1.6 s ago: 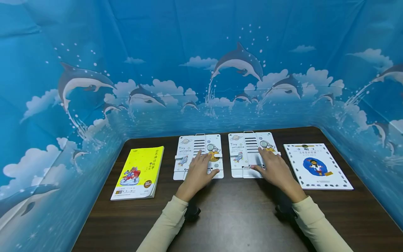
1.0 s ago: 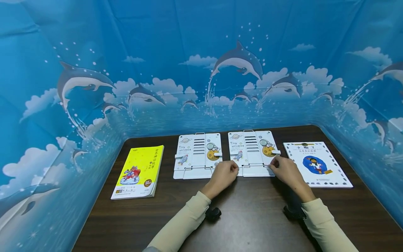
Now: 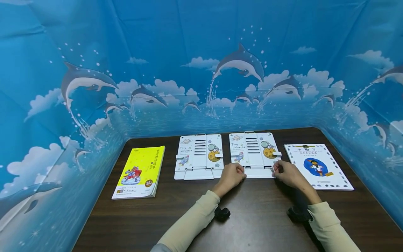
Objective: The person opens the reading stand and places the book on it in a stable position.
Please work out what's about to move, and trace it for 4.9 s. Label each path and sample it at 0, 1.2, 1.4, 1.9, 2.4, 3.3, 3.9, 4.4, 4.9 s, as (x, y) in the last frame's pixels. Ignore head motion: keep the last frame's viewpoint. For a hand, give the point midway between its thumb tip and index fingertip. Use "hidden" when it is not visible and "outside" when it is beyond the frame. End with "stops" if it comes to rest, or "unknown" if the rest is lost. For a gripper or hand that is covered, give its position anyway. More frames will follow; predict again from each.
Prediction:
white folding book stand with space cartoons: (253, 154) (253, 154) (253, 154) (253, 155) (254, 154) (259, 146) (257, 149) (251, 152) (241, 155)
left hand: (240, 175) (236, 160) (231, 150) (230, 152) (228, 151) (231, 138) (230, 136) (230, 131) (231, 128)
right hand: (269, 173) (273, 157) (276, 147) (272, 148) (273, 149) (280, 140) (280, 149) (266, 163) (241, 171)

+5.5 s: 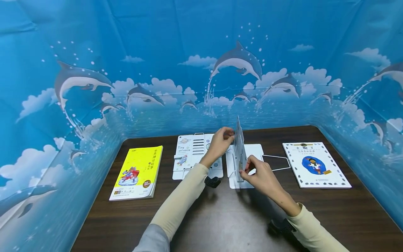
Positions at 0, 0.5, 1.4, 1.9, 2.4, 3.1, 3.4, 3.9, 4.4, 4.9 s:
white folding book stand with space cartoons: (241, 154) (241, 153) (240, 150) (247, 145) (253, 140) stops
left hand: (230, 134) (241, 158) (241, 159) (231, 147) (228, 130) stops
right hand: (239, 171) (240, 172) (234, 121) (256, 118) (273, 121) (273, 132) (258, 172) (259, 197) (258, 174) (256, 151)

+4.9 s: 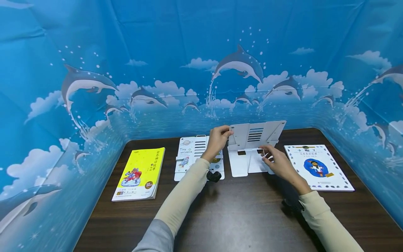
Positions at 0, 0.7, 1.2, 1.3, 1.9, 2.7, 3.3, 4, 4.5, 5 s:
left hand: (230, 131) (230, 134) (230, 140) (230, 141) (231, 142) (230, 144) (239, 155) (250, 161) (244, 155) (241, 144)
right hand: (257, 153) (259, 161) (259, 161) (260, 161) (270, 152) (283, 136) (275, 126) (262, 119) (271, 127) (255, 153)

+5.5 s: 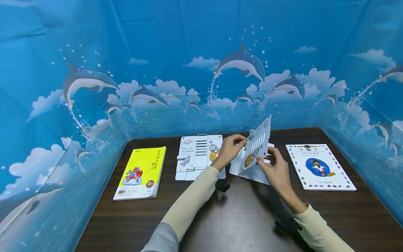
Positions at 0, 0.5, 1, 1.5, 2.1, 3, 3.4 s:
white folding book stand with space cartoons: (257, 147) (258, 155) (258, 156) (259, 153) (258, 145) (256, 141) (254, 141)
left hand: (242, 140) (243, 133) (245, 129) (236, 132) (232, 134) (227, 133) (239, 138)
right hand: (256, 153) (266, 157) (269, 158) (281, 146) (280, 126) (280, 128) (304, 143)

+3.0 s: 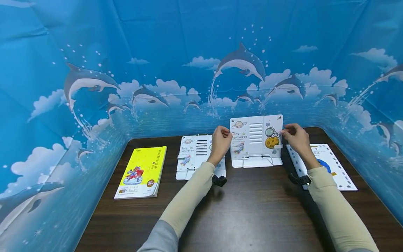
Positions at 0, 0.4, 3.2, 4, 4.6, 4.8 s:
white folding book stand with space cartoons: (256, 141) (258, 160) stops
white book with blue circle picture: (323, 167) (323, 167) (307, 169) (285, 141) (271, 128) (270, 125)
left hand: (227, 132) (239, 138) (280, 171) (258, 139) (247, 128) (245, 127)
right hand: (280, 128) (304, 143) (322, 165) (300, 135) (286, 122) (284, 120)

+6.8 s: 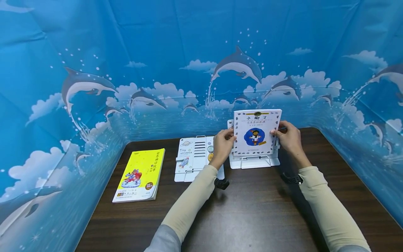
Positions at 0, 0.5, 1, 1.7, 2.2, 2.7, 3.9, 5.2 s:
left hand: (231, 133) (229, 137) (229, 140) (225, 141) (204, 149) (186, 161) (181, 178) (179, 178)
right hand: (269, 127) (269, 130) (270, 133) (271, 132) (247, 146) (220, 164) (208, 178) (210, 176)

